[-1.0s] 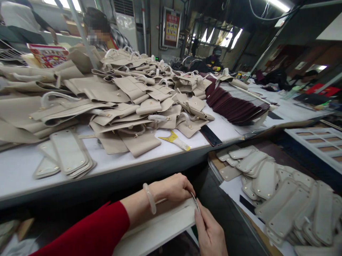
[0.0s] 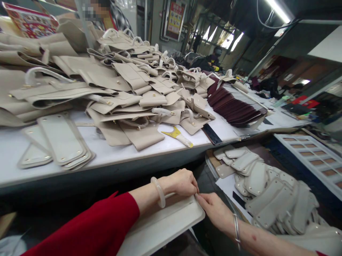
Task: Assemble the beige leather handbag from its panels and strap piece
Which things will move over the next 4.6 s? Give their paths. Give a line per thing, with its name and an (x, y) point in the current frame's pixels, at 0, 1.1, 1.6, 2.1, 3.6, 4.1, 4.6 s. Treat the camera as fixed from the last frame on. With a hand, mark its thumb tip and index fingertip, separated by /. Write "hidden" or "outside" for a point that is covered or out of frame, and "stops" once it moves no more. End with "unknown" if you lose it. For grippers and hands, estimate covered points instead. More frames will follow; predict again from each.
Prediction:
beige leather handbag: (163, 226) (164, 219) (164, 218) (162, 222) (153, 227) (153, 228) (163, 225)
left hand: (192, 192)/(199, 195) (179, 205)/(187, 189) (182, 210)/(186, 193) (189, 212)/(187, 195) (134, 199)/(140, 201) (127, 196)/(131, 199) (134, 221)/(135, 220)

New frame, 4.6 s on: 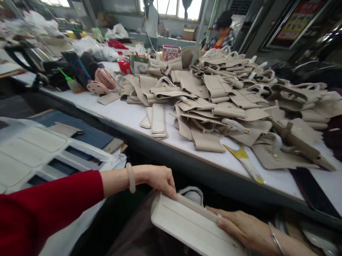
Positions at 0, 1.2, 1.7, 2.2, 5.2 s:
left hand: (177, 199)/(176, 199) outside (225, 255)/outside (226, 255)/outside (169, 210)/(176, 220)

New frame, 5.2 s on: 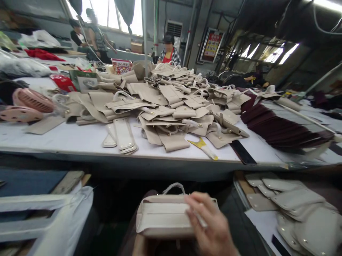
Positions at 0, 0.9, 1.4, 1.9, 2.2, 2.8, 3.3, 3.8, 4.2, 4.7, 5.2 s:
beige leather handbag: (175, 216) (185, 218) (187, 215) (186, 216) (186, 217) (186, 215) (185, 214) (182, 213) (187, 218) (189, 215) (187, 218)
yellow notched scraper tool: (203, 147) hidden hidden hidden outside (225, 246) (220, 240) (208, 226) (237, 228) (221, 208) (211, 193)
left hand: (155, 218)/(164, 223) (236, 189)/(235, 215) (243, 205)/(228, 233) (219, 230)/(230, 233) (220, 231)/(232, 231) (227, 231)/(230, 217) (222, 228)/(231, 208) (231, 214)/(230, 198) (219, 203)/(217, 211) (218, 202)/(212, 214) (217, 203)/(207, 213)

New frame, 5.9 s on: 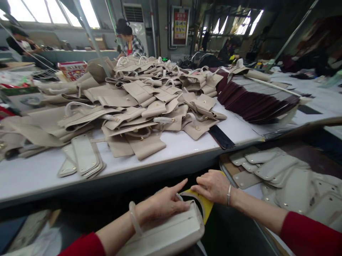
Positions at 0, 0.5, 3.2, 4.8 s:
beige leather handbag: (163, 233) (164, 235) (135, 244) hidden
yellow notched scraper tool: (203, 201) (204, 202) (119, 226) hidden
left hand: (189, 207)/(186, 180) (190, 206)/(193, 203) (92, 230)/(106, 217) unknown
right hand: (192, 187)/(203, 190) (188, 190)/(201, 192) (93, 236)/(115, 216) unknown

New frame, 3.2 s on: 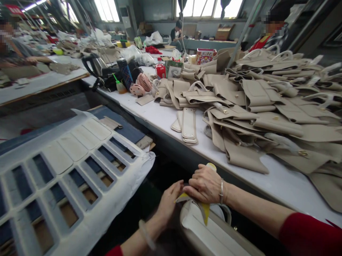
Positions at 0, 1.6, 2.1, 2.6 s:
beige leather handbag: (211, 235) hidden hidden outside
yellow notched scraper tool: (201, 203) hidden hidden (184, 248)

